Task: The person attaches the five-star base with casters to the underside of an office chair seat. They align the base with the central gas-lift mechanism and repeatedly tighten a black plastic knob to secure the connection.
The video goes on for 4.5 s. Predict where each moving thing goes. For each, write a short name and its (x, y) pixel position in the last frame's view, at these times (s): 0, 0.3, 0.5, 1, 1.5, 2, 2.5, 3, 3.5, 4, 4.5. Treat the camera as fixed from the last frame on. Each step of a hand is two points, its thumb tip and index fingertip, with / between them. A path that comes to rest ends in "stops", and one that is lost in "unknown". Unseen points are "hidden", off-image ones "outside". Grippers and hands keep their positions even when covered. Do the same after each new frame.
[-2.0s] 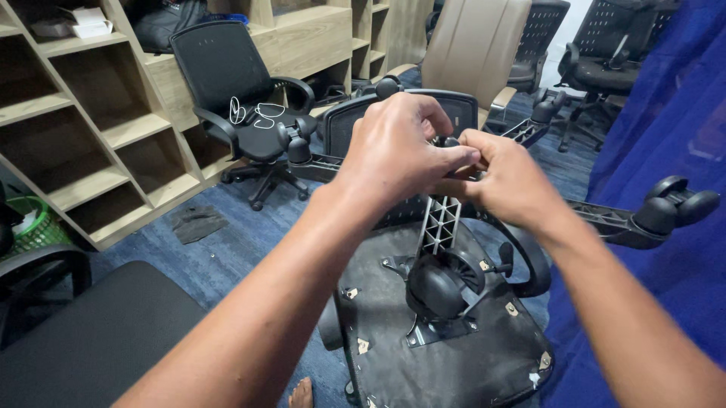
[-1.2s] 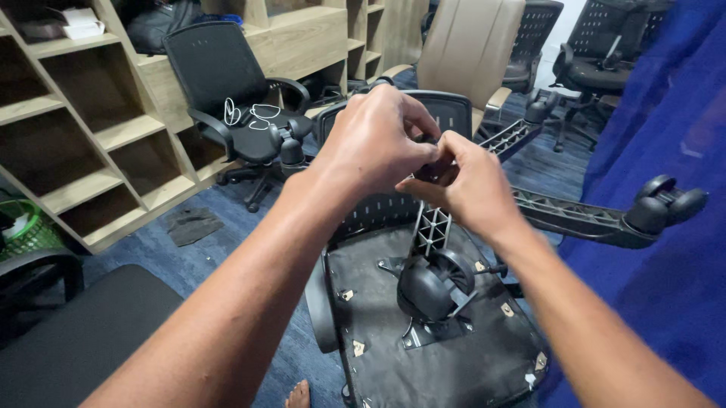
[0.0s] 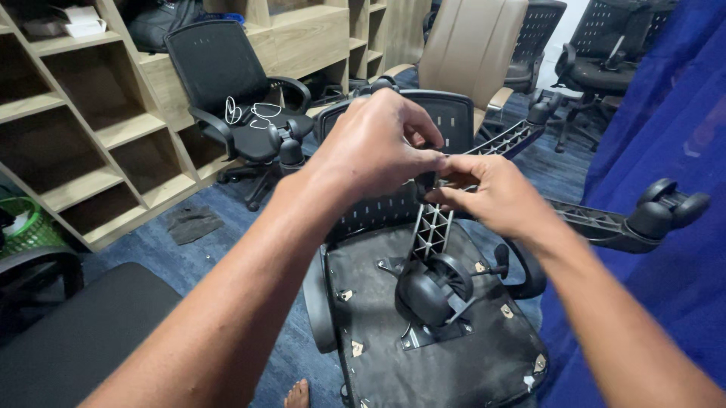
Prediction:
black-handled ratchet tool: (427, 170) (426, 158) (426, 170) (429, 154) (426, 158) (427, 153) (425, 158) (420, 160) (418, 157) (420, 170) (424, 166)
left hand: (437, 166)/(436, 146) (441, 172)/(450, 147) (435, 163)/(424, 145) (442, 166)/(431, 140) (443, 165)/(426, 143) (442, 158)/(433, 138) (421, 160)/(438, 138) (417, 168)/(421, 144) (435, 149)/(402, 144) (433, 151)/(410, 142) (428, 172)/(447, 151)
right hand: (431, 198)/(432, 188) (405, 200)/(440, 188) (408, 200)/(416, 173) (408, 186)/(436, 171) (409, 197)/(435, 180) (423, 193)/(416, 178) (435, 193)/(417, 176) (418, 197)/(426, 180) (408, 191)/(425, 178) (425, 188)/(414, 182) (416, 200)/(413, 178)

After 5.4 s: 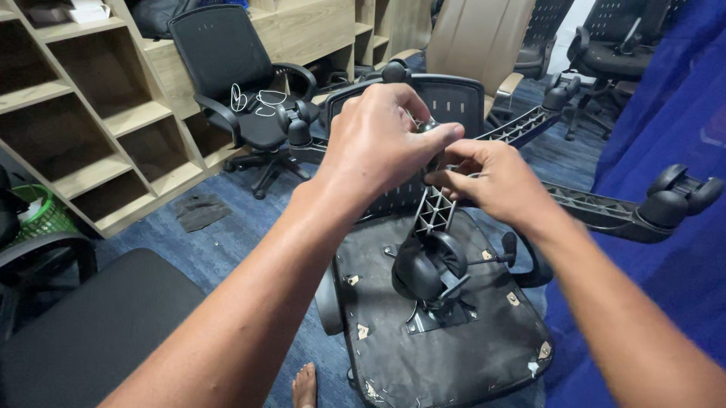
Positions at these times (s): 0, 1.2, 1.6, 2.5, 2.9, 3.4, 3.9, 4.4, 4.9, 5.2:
left hand: (453, 134)/(419, 119) (430, 146)/(452, 127) (432, 138)/(424, 123) (450, 140)/(430, 112) (429, 154)/(446, 128) (437, 140)/(439, 125) (450, 133)/(428, 124) (449, 139)/(424, 115) (434, 152)/(456, 131) (454, 136)/(428, 128)
right hand: (434, 180)/(427, 175) (421, 180)/(417, 165) (404, 179)/(426, 152) (427, 177)/(420, 160) (412, 183)/(419, 148) (413, 178)/(449, 166) (419, 176)/(428, 152) (419, 184)/(423, 175) (416, 184)/(423, 156) (419, 181)/(434, 158)

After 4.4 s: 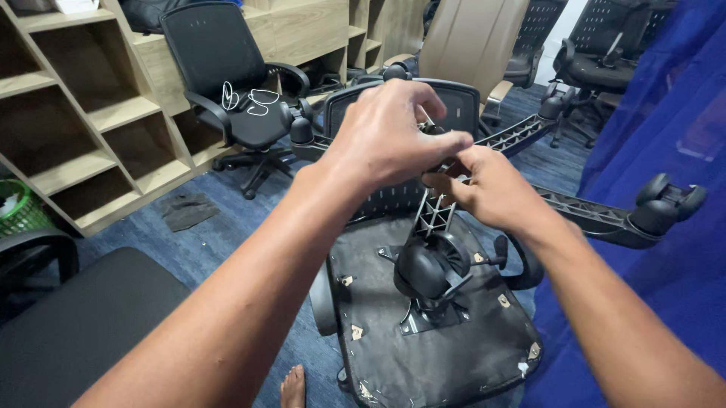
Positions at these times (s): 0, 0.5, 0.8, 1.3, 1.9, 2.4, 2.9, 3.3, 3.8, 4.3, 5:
black-handled ratchet tool: (437, 147) (440, 147) (445, 157) (427, 156) (424, 154) (415, 146) (416, 149) (417, 144) (417, 140) (434, 101) (408, 122)
left hand: (456, 141)/(432, 117) (441, 154)/(463, 134) (461, 139)/(435, 131) (433, 141)/(433, 114) (449, 141)/(441, 112) (405, 148)/(433, 127) (418, 144)/(422, 127) (428, 148)/(439, 116) (414, 146)/(433, 123) (412, 111)/(423, 76) (371, 146)/(374, 126)
right hand: (423, 185)/(427, 177) (420, 184)/(428, 158) (424, 182)/(439, 160) (425, 181)/(424, 161) (423, 184)/(414, 165) (401, 186)/(427, 156) (398, 181)/(433, 169) (408, 182)/(406, 164) (406, 176)/(409, 147) (416, 130)/(429, 106) (417, 134)/(416, 108)

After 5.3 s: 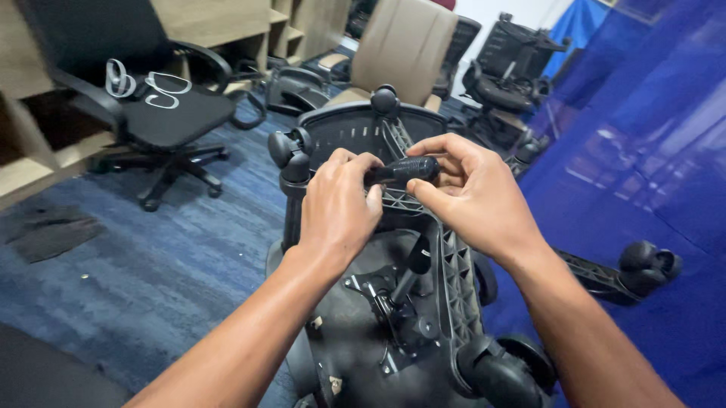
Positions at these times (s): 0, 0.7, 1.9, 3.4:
black-handled ratchet tool: (404, 171) (389, 169) (394, 204) (387, 192)
left hand: (377, 188)/(376, 170) (378, 188)/(369, 158) (388, 218)/(381, 169) (385, 208)/(387, 184)
right hand: (411, 186)/(409, 156) (394, 179)/(412, 165) (395, 177)/(401, 208) (399, 186)/(408, 211)

